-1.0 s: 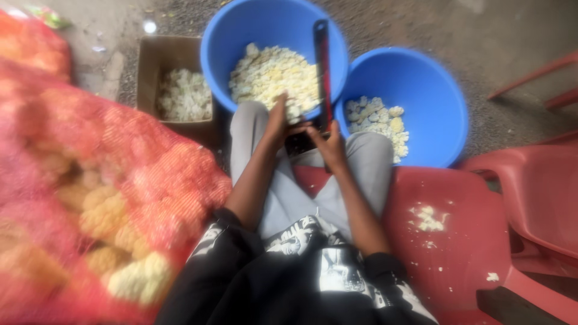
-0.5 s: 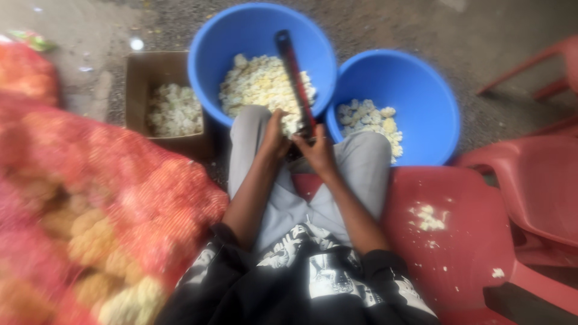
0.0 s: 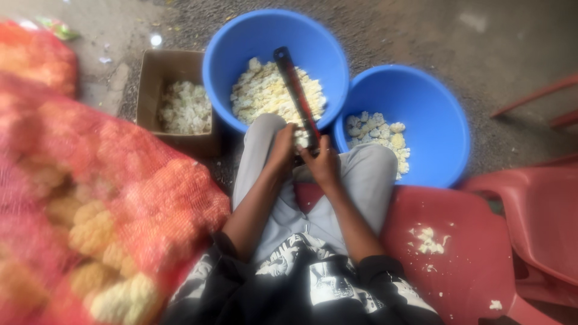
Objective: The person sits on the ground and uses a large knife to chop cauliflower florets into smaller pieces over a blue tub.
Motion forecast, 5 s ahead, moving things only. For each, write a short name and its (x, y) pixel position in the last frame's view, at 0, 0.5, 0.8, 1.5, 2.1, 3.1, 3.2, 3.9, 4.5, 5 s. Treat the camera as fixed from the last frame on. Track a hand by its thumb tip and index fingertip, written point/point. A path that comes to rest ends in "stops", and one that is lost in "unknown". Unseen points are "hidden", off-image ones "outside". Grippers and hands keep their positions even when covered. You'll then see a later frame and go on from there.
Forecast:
long black and red knife: (297, 97) (286, 104) (288, 107) (289, 93) (293, 107) (334, 90) (319, 94) (304, 99) stops
cauliflower piece: (301, 137) (298, 147) (299, 148) (285, 139) (303, 136) (311, 140) (313, 139) (308, 142) stops
left hand: (292, 125)/(304, 128) (277, 120)/(305, 133) (276, 120)/(302, 132) (269, 115)/(294, 126) (304, 113)/(308, 125) (307, 127)/(310, 125) (311, 124)/(315, 122) (314, 125)/(318, 128) (314, 127)/(316, 132) (312, 123)/(316, 136)
right hand: (299, 147)/(316, 144) (303, 149)/(303, 148) (315, 146)/(305, 149) (282, 159)/(291, 139) (305, 157)/(322, 130) (322, 149)/(338, 130) (317, 151)/(335, 129) (318, 150)/(328, 131) (319, 152)/(330, 131) (320, 146)/(329, 128)

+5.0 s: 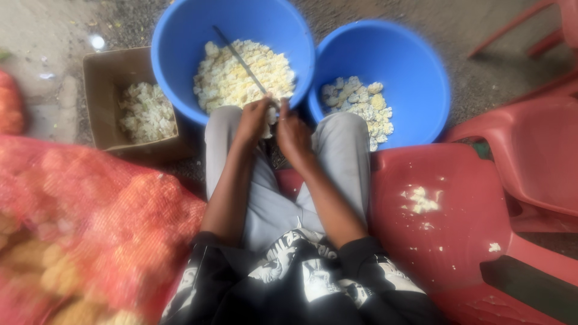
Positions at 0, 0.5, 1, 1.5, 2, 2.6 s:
long black and red knife: (247, 71) (281, 64) (279, 95) (261, 83) (282, 73) (272, 75)
cauliflower piece: (271, 116) (267, 114) (279, 109) (280, 112) (274, 109) (286, 108)
left hand: (268, 94)/(276, 106) (252, 91)/(270, 100) (272, 92)/(282, 97) (276, 100)/(279, 106) (268, 96)/(259, 89) (286, 94)/(288, 103)
right hand: (283, 116)/(287, 95) (290, 119)/(304, 89) (287, 127)/(299, 99) (292, 127)/(297, 97) (282, 119)/(283, 119) (287, 125)/(301, 103)

